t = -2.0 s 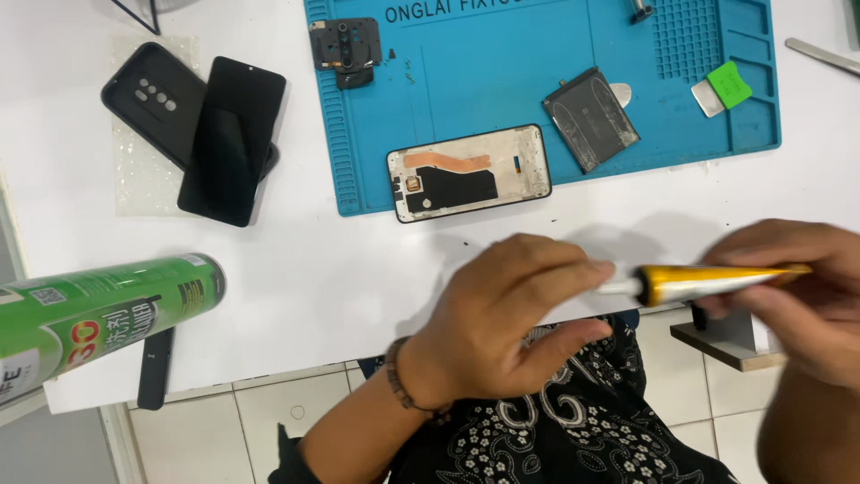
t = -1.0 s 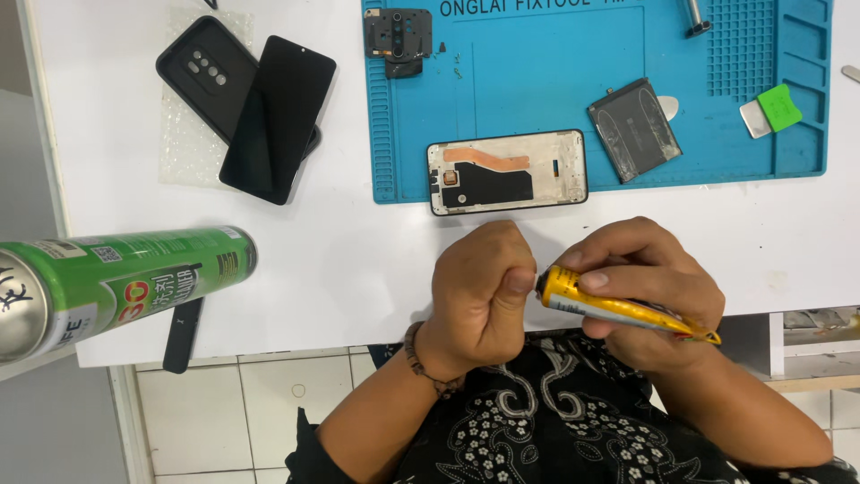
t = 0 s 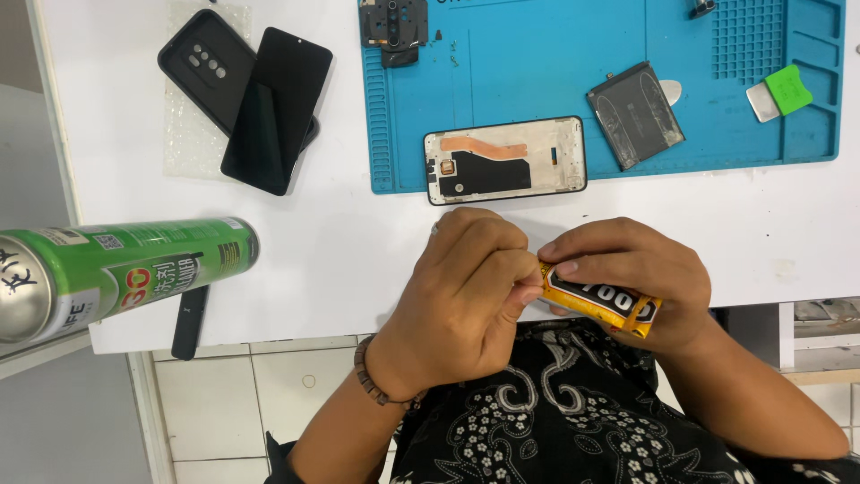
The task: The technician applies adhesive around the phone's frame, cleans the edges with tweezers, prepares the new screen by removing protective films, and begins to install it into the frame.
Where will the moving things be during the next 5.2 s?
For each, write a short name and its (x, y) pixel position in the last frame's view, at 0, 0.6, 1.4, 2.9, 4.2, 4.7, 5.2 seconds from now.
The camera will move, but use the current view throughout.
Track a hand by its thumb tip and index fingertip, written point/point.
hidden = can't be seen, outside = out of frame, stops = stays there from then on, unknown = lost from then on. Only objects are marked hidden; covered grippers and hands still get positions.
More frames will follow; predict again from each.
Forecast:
silver phone frame with orange flex cable: (505, 160) (505, 160) (505, 160) (502, 163) (484, 356) (503, 348) (499, 350)
yellow adhesive tube: (598, 300) (593, 269) (588, 288) (740, 188) (662, 246) (666, 250) (668, 253)
small white tube cap: hidden (502, 255) hidden (490, 18) stops
left hand: (520, 275)/(524, 289) (403, 261)/(391, 286) (492, 269)/(500, 271) (468, 210)/(461, 119) (394, 363)/(496, 211) (418, 348)/(509, 218) (418, 353)/(510, 227)
right hand: (567, 305)/(562, 272) (565, 288)/(577, 245) (565, 308)/(565, 264) (737, 206)/(726, 166) (617, 281)/(635, 205) (607, 283)/(631, 209) (604, 271)/(630, 211)

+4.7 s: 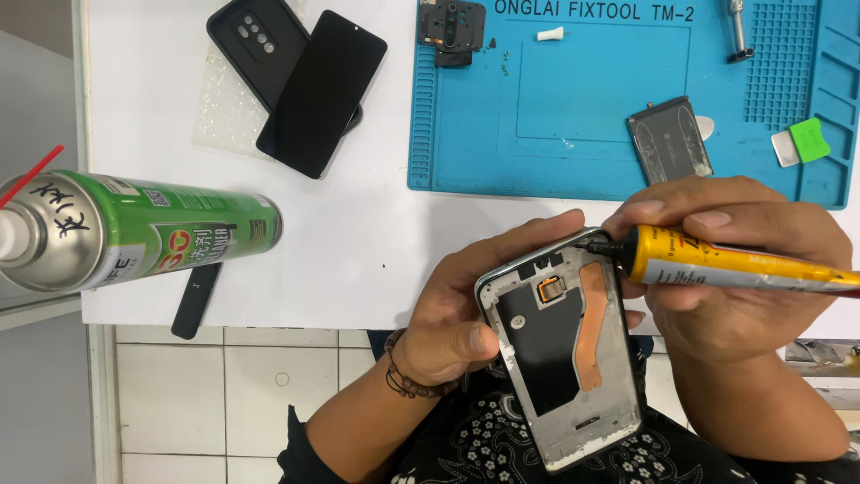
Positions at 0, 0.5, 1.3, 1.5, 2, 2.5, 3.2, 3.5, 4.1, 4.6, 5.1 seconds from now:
silver phone frame with orange flex cable: (560, 347) (561, 348) (559, 348) (559, 346) (558, 344) (565, 326) (512, 203) (505, 201) (496, 201) stops
yellow adhesive tube: (732, 265) (731, 268) (735, 262) (738, 260) (736, 264) (725, 288) (573, 152) (549, 150) (553, 140) (549, 141) (548, 147)
left hand: (488, 337)/(568, 223) (493, 342)/(573, 231) (490, 340)/(572, 228) (490, 337)/(574, 223) (491, 335)/(569, 223) (503, 331)/(554, 214) (502, 187)/(502, 112) (495, 178)/(481, 114) (481, 173)/(468, 118) stops
right hand: (669, 292)/(697, 224) (663, 281)/(694, 227) (691, 288)/(717, 227) (696, 283)/(727, 223) (696, 281)/(735, 230) (660, 270)/(708, 243) (540, 146)/(556, 123) (530, 151)/(542, 127) (524, 143)/(537, 117) (522, 143)/(536, 120) (522, 148)/(530, 128)

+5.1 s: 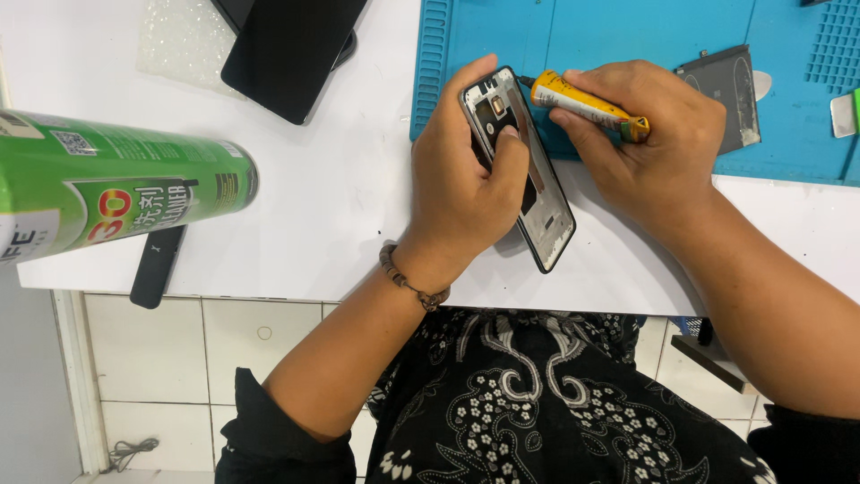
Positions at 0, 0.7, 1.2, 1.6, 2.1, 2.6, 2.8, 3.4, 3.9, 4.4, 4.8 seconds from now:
silver phone frame with orange flex cable: (519, 168) (518, 167) (518, 167) (518, 167) (515, 166) (514, 163) (515, 161) (514, 160) (517, 160) (519, 158) (551, 162)
yellow adhesive tube: (586, 105) (588, 121) (595, 142) (601, 159) (608, 183) (617, 204) (619, 211) (627, 239) (633, 250) (769, 197) (723, 167)
left hand: (506, 133)/(496, 66) (498, 127)/(494, 65) (494, 130)/(494, 68) (494, 129)/(495, 68) (491, 129)/(495, 67) (491, 127)/(495, 66) (491, 128)/(495, 66) (492, 127)/(497, 68) (495, 127)/(498, 66) (475, 142)/(422, 54) (510, 183)/(427, 106)
right hand: (554, 105)/(567, 80) (559, 124)/(572, 97) (567, 143)/(578, 119) (573, 159)/(587, 138) (579, 181)/(594, 161) (595, 197)/(603, 183) (597, 206)/(607, 190) (609, 234)/(618, 217) (612, 250)/(622, 228) (772, 214)/(790, 146) (729, 188)/(717, 120)

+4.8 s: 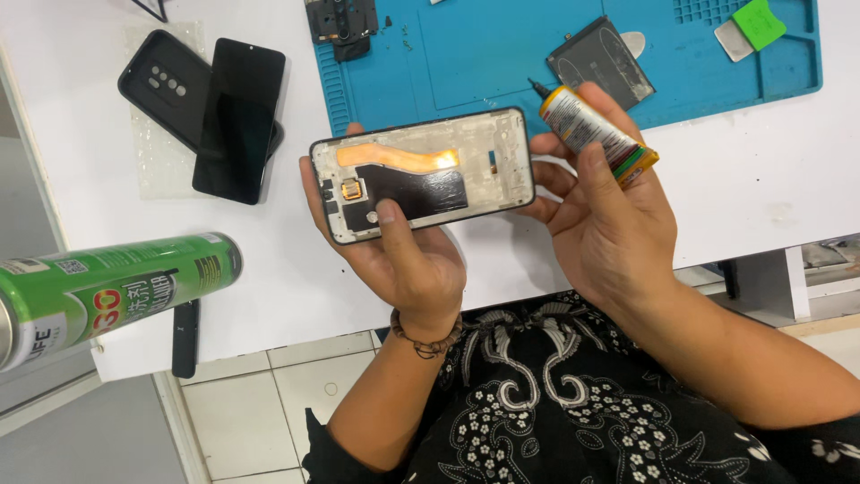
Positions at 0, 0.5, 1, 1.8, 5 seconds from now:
silver phone frame with orange flex cable: (422, 175) (511, 125) (526, 95) (502, 89) (488, 95)
yellow adhesive tube: (594, 132) (692, 62) (636, 89) (625, 73) (657, 104)
left hand: (383, 203)/(306, 161) (432, 199)/(375, 160) (471, 82)/(508, 91) (443, 45)/(483, 52) (448, 81)/(474, 73)
right hand: (592, 150)/(584, 92) (586, 111)/outside (562, 95)/(646, 46) (561, 84)/(642, 15) (640, 121)/(652, 50)

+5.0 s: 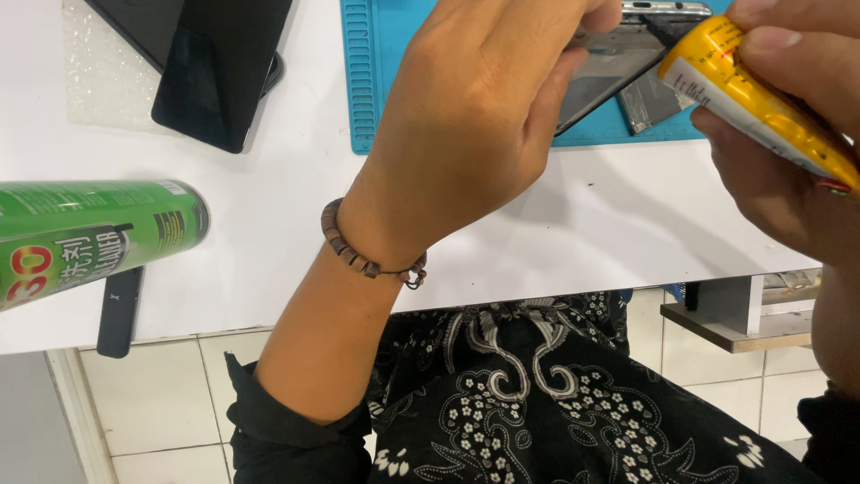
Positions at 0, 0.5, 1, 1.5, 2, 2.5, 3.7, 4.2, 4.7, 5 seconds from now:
silver phone frame with orange flex cable: (611, 60) (600, 61) (596, 62) (601, 69) (577, 77) (606, 97) (427, 155) (430, 160) stops
yellow adhesive tube: (752, 105) (745, 84) (798, 68) (853, 53) (747, 22) outside (590, 102) (562, 98) stops
left hand: (560, 34)/(603, 29) (555, 29)/(592, 30) (577, 43)/outside (606, 23)/(613, 18) (601, 36)/(615, 28) (463, 144)/outside (499, 185)/(435, 81) (501, 183)/(460, 121) stops

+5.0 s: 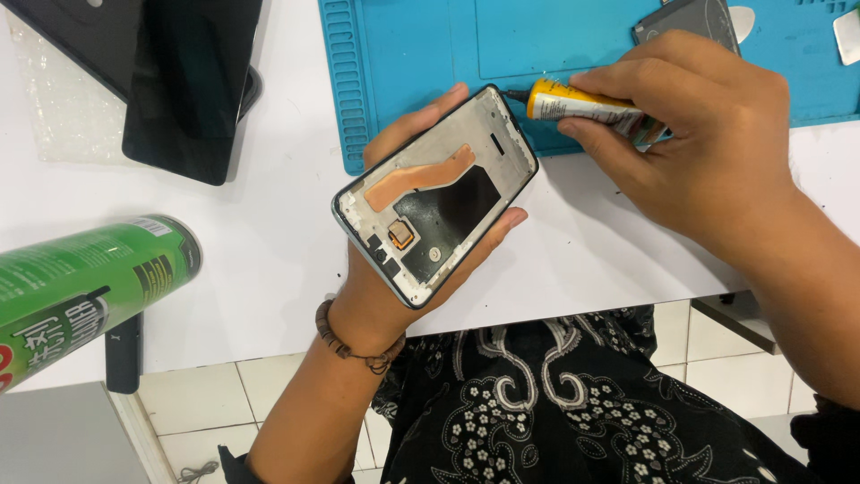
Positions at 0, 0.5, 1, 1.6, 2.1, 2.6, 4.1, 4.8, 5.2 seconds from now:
silver phone frame with orange flex cable: (435, 195) (436, 192) (435, 190) (435, 190) (436, 188) (435, 188) (467, 288) (539, 207) (502, 175)
yellow adhesive tube: (586, 108) (589, 119) (597, 135) (604, 138) (601, 141) (602, 148) (628, 174) (717, 59) (616, 56)
left hand: (514, 215)/(470, 158) (516, 209)/(474, 152) (516, 205)/(473, 153) (516, 206)/(473, 156) (516, 205)/(472, 155) (514, 203)/(474, 154) (570, 250)/(382, 289) (419, 263)/(378, 144) (497, 163)/(458, 83)
right hand: (567, 111)/(581, 83) (576, 114)/(580, 96) (577, 135)/(589, 113) (584, 140)/(600, 118) (577, 144)/(596, 120) (582, 148)/(594, 131) (616, 213)/(590, 170) (599, 139)/(671, 62) (551, 105)/(605, 33)

